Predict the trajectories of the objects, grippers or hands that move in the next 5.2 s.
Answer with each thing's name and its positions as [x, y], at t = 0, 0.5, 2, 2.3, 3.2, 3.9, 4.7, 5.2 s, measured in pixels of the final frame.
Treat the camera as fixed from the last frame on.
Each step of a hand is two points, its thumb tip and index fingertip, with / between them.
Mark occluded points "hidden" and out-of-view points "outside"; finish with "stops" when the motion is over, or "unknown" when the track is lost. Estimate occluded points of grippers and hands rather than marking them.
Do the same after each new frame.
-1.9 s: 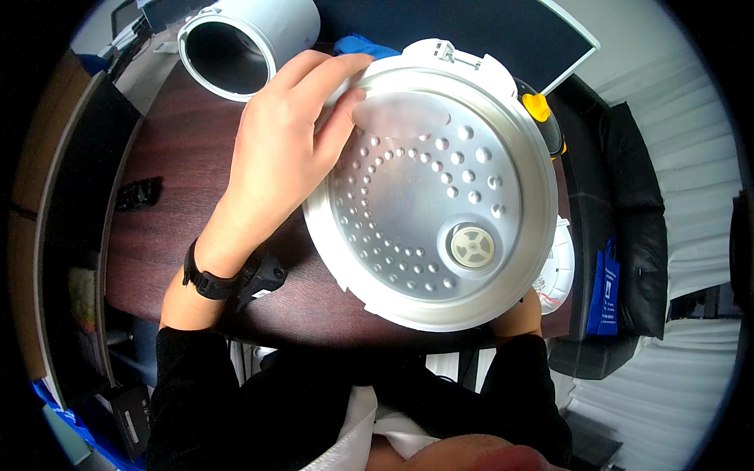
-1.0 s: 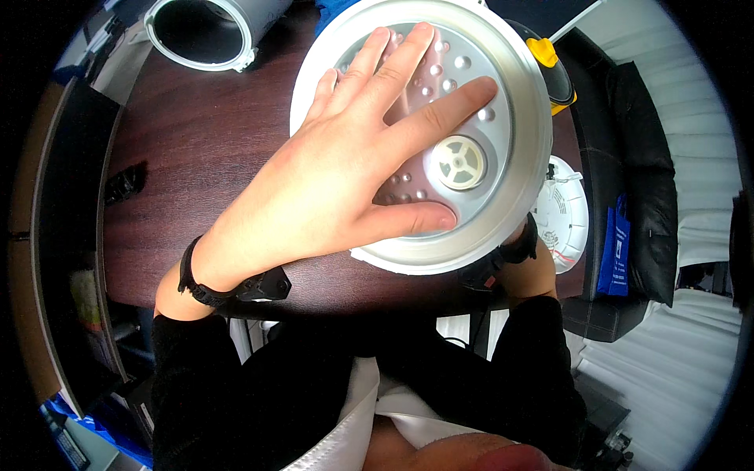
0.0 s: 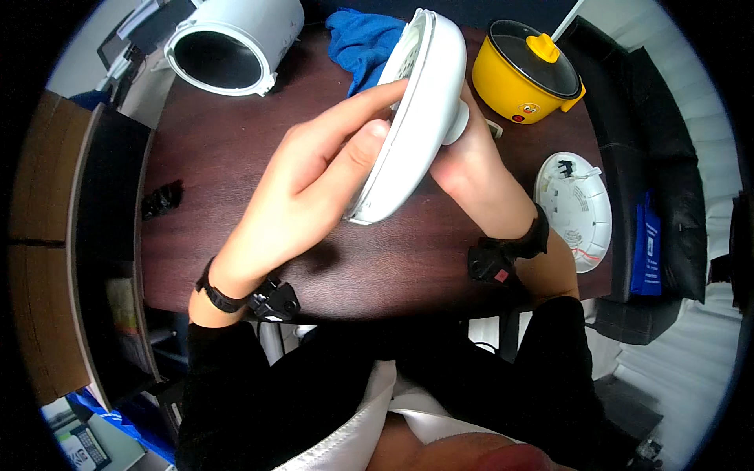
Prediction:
white rice cooker lid with metal inner plate: [412, 118] [433, 110] [255, 173] [243, 161] [246, 155] [234, 161] [215, 149] [200, 147]
left hand: [401, 144]/[413, 88] [435, 191]/[416, 103] [202, 165]/[217, 157] [192, 159]/[200, 163] [213, 148]/[201, 136] [214, 150]/[193, 138] [192, 155]/[182, 148] [226, 172]/[199, 131]
right hand: [457, 64]/[410, 63] [483, 71]/[430, 70] [361, 114]/[366, 91] [379, 137]/[361, 147] [474, 191]/[462, 208] [494, 207]/[482, 225] [497, 210]/[483, 228] [501, 213]/[486, 229]

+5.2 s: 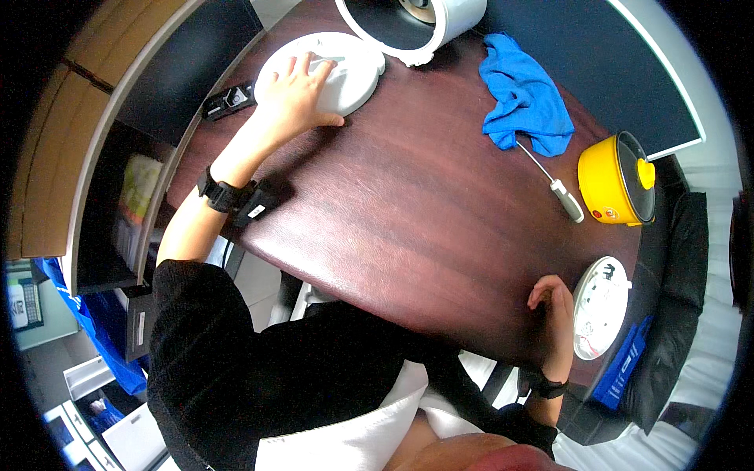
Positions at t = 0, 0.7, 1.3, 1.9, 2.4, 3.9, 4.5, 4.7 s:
white rice cooker lid with metal inner plate: [320, 75] [338, 73] [328, 94] [329, 82] [319, 88] stops
white cylindrical rice cooker body: [410, 18] [410, 18] [410, 18] [410, 18] [410, 18] [419, 50] [410, 60] [397, 55]
round white cooker base with wires: [600, 307] [600, 307] [577, 280] [546, 278] [488, 200] [525, 240] [516, 241] [514, 237]
left hand: [330, 114]/[328, 60] [325, 120]/[332, 83] [347, 74]/[338, 51] [357, 57]/[343, 52] [345, 74]/[332, 71] outside outside outside
right hand: [557, 283]/[537, 290] [567, 313]/[549, 315] [587, 324]/[591, 325] [568, 318]/[567, 310] [527, 242]/[528, 234] [549, 272]/[555, 269] [551, 247]/[554, 236] [547, 242]/[550, 237]

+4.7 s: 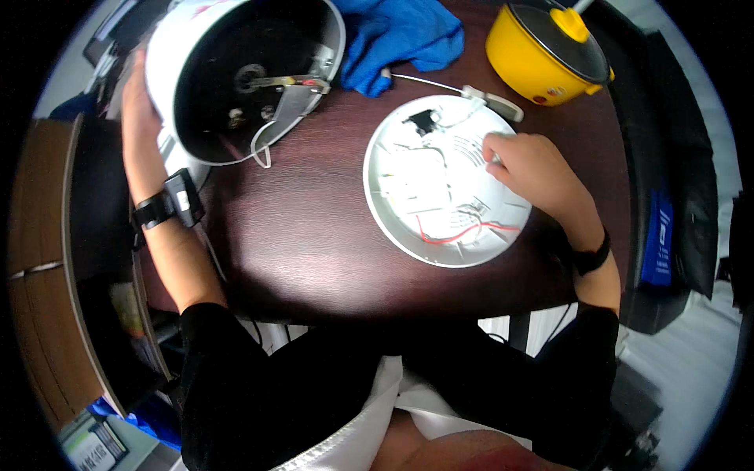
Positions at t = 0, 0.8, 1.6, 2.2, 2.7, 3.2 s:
white cylindrical rice cooker body: [244, 73] [245, 77] [245, 80] [245, 85] stops
right hand: [493, 164]/[494, 157] [503, 147]/[501, 141] [513, 180]/[519, 175] [518, 180]/[521, 178] [505, 164]/[515, 163] [504, 151]/[521, 144]

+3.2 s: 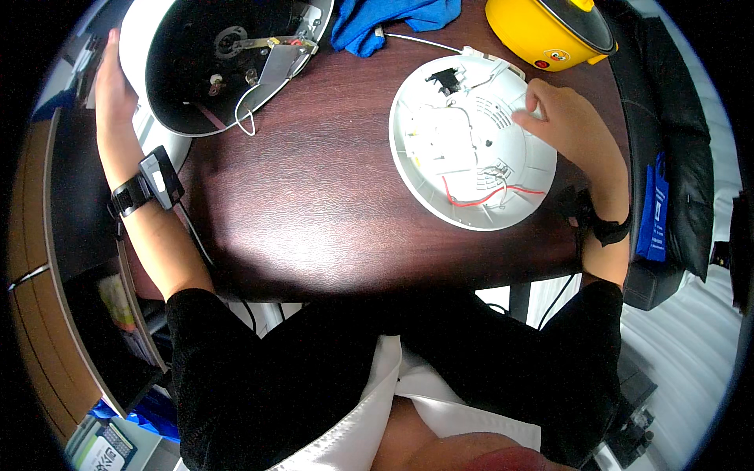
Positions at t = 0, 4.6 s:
right hand: [521, 115]/[538, 109] [555, 158]/[552, 151]

